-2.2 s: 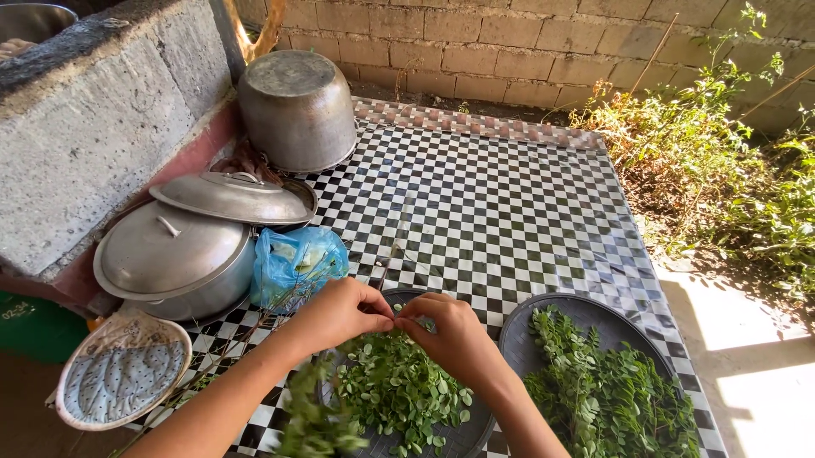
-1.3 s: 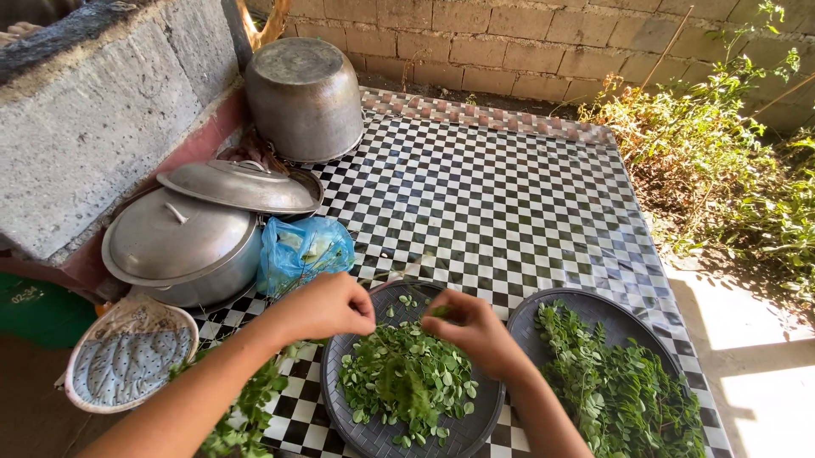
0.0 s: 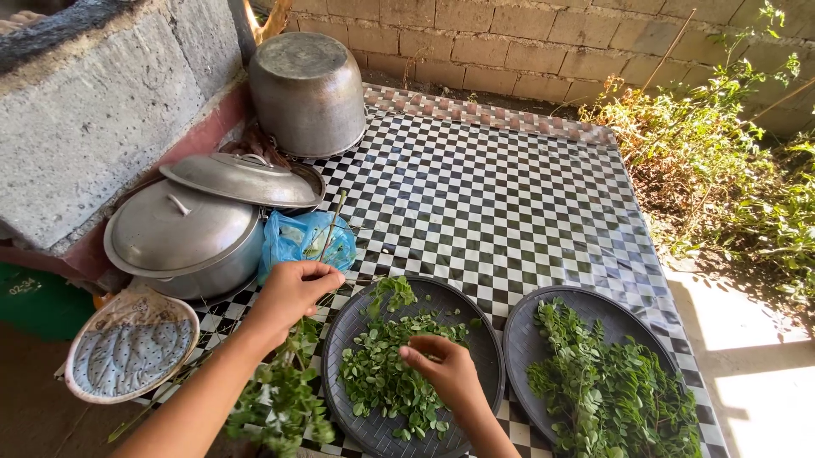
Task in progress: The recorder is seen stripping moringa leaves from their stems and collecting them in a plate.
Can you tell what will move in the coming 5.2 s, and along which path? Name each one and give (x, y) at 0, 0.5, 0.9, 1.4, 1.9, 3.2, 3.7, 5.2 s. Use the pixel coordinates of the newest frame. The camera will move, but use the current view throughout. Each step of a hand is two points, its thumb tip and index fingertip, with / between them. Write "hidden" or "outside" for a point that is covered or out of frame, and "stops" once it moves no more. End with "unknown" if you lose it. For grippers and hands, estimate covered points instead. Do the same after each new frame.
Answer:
moringa branch with thin side stems: (295, 328) (305, 332) (304, 335) (279, 334) (291, 335) (297, 339) (279, 331) (278, 326)
left hand: (339, 277)/(340, 283) (364, 301)/(360, 301) (361, 307)/(359, 306) (331, 296)/(329, 301) (347, 299)/(345, 303) (349, 289)/(349, 288) (325, 278)/(324, 281) (327, 277)/(325, 282)
right hand: (412, 344)/(416, 338) (397, 318)/(389, 307) (412, 320)/(410, 312) (441, 332)/(437, 325) (412, 320)/(405, 312) (396, 315)/(393, 317) (418, 324)/(421, 314) (400, 315)/(399, 311)

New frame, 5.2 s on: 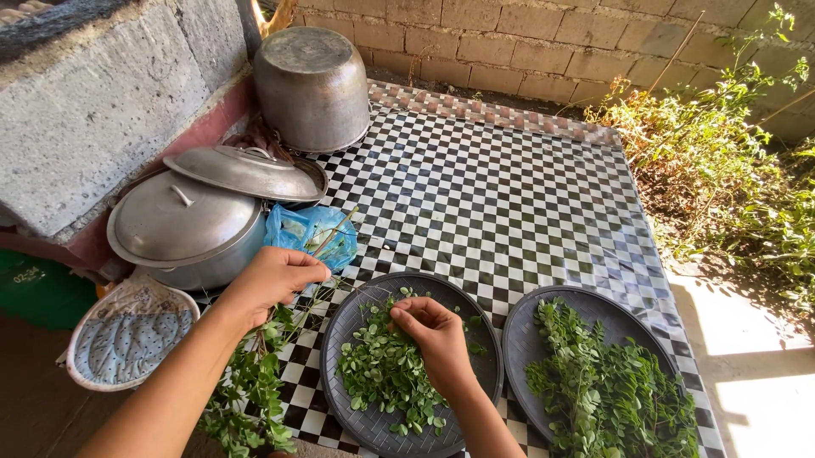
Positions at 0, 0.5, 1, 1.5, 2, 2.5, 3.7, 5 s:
moringa branch with thin side stems: (278, 321) (269, 333) (265, 324) (263, 322) (364, 331) (450, 306) (399, 319) (343, 284)
left hand: (327, 272)/(324, 278) (317, 289)/(317, 288) (305, 272)/(304, 274) (305, 266)/(304, 267) (356, 270)/(372, 261) (332, 294)/(314, 240) (393, 341)/(388, 339) (361, 307)/(361, 305)
right hand: (400, 311)/(398, 308) (429, 341)/(428, 337) (393, 314)/(390, 303) (415, 319)/(410, 320) (371, 319)/(369, 316) (432, 276)/(426, 272) (400, 340)/(404, 332) (383, 308)/(377, 312)

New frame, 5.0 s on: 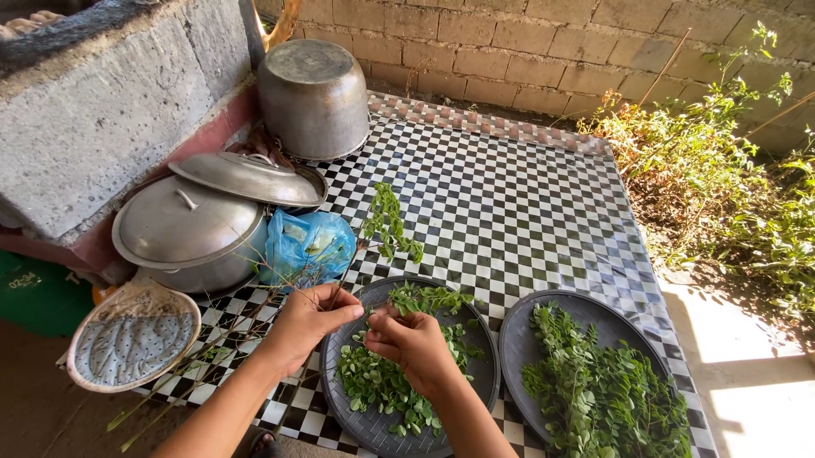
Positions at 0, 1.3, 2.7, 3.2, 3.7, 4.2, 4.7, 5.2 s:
moringa branch with thin side stems: (341, 290) (331, 297) (306, 279) (312, 273) (301, 258) (304, 258) (304, 262) (280, 252)
left hand: (359, 313)/(358, 311) (329, 322)/(329, 321) (314, 312)/(316, 309) (315, 304)/(314, 305) (301, 293)/(302, 291) (311, 288)/(312, 286) (316, 288)/(318, 285) (290, 280)/(291, 278)
right hand: (380, 314)/(375, 318) (402, 317)/(397, 312) (424, 313)/(426, 309) (365, 330)/(363, 319) (417, 331)/(416, 330) (388, 314)/(378, 329) (394, 318)/(392, 320) (413, 307)/(415, 299)

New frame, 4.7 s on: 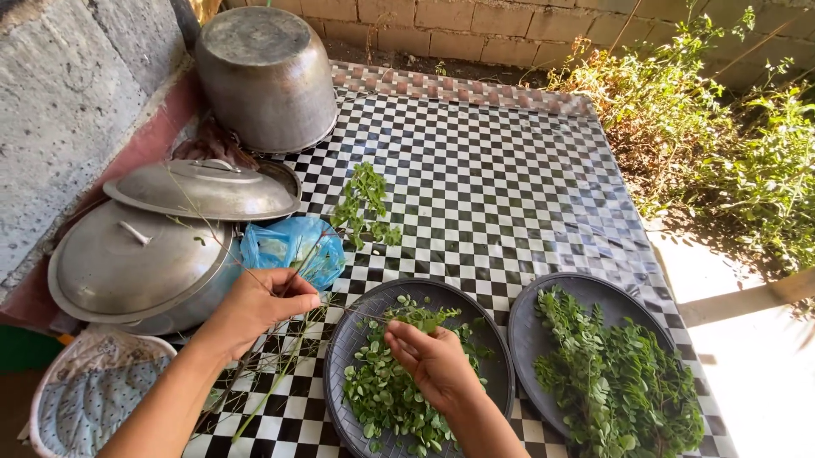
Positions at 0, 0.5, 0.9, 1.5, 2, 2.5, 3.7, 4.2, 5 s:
moringa branch with thin side stems: (295, 275) (267, 269) (273, 265) (271, 272) (224, 270) (338, 306) (346, 276) (304, 279) (322, 297)
left hand: (313, 303)/(314, 298) (283, 298)/(283, 295) (293, 293)/(293, 288) (288, 301)/(287, 296) (245, 299)/(246, 297) (346, 347)/(348, 343) (372, 280)/(374, 282) (331, 289)/(332, 292) (342, 309)/(337, 312)
right hand: (402, 323)/(399, 324) (422, 309)/(421, 299) (439, 263)/(367, 296) (399, 318)/(394, 315) (451, 336)/(446, 326) (355, 308)/(344, 300) (389, 286)/(386, 282) (453, 295)/(458, 289) (402, 308)/(403, 306)

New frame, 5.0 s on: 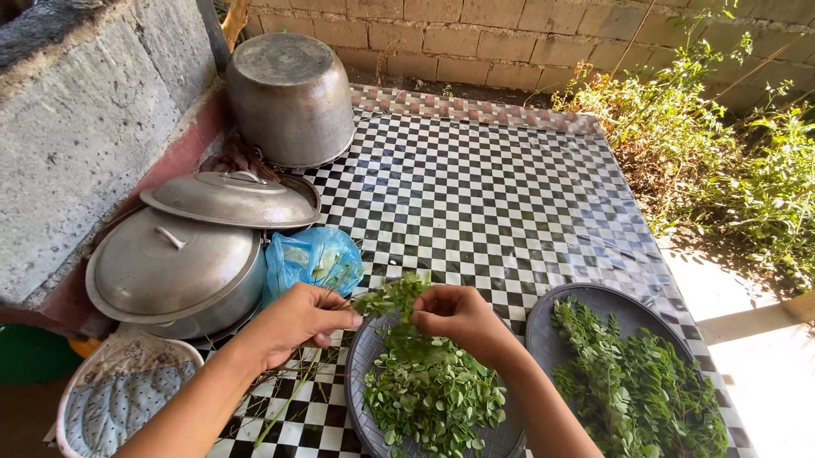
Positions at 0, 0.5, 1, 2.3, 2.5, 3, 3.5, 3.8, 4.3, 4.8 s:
moringa branch with thin side stems: (337, 309) (347, 310) (335, 296) (360, 334) (358, 336) (325, 332) (354, 323) (347, 326) (333, 325) (313, 327)
left hand: (357, 321)/(351, 324) (367, 320)/(362, 322) (350, 306)/(351, 310) (378, 341)/(375, 342) (379, 347)/(377, 345) (354, 333)/(355, 337) (381, 325)/(378, 328) (379, 330)/(374, 333) (367, 327)/(363, 332) (337, 331)/(334, 334)
right hand: (414, 320)/(415, 319) (383, 339)/(382, 320) (419, 327)/(416, 320) (390, 339)/(382, 330) (391, 338)/(383, 332) (439, 324)/(439, 307) (396, 323)/(388, 324) (408, 328)/(411, 331) (391, 333)/(390, 310) (422, 327)/(416, 320)

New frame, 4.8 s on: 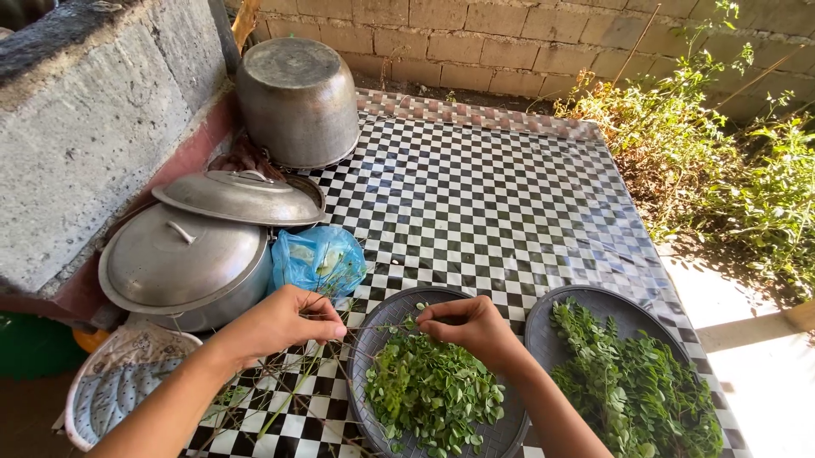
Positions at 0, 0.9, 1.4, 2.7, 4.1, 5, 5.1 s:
moringa branch with thin side stems: (318, 324) (342, 336) (299, 310) (368, 313) (343, 314) (313, 297) (318, 300)
left hand: (343, 330)/(339, 332) (366, 346)/(361, 345) (329, 318)/(326, 322) (395, 310)/(394, 322) (364, 315)/(365, 328) (349, 302)/(347, 322) (355, 306)/(355, 327)
right hand: (427, 327)/(421, 321) (379, 344)/(372, 334) (459, 332)/(456, 323) (407, 312)/(405, 313) (399, 306)/(394, 301) (440, 310)/(431, 289) (441, 299)/(428, 281)

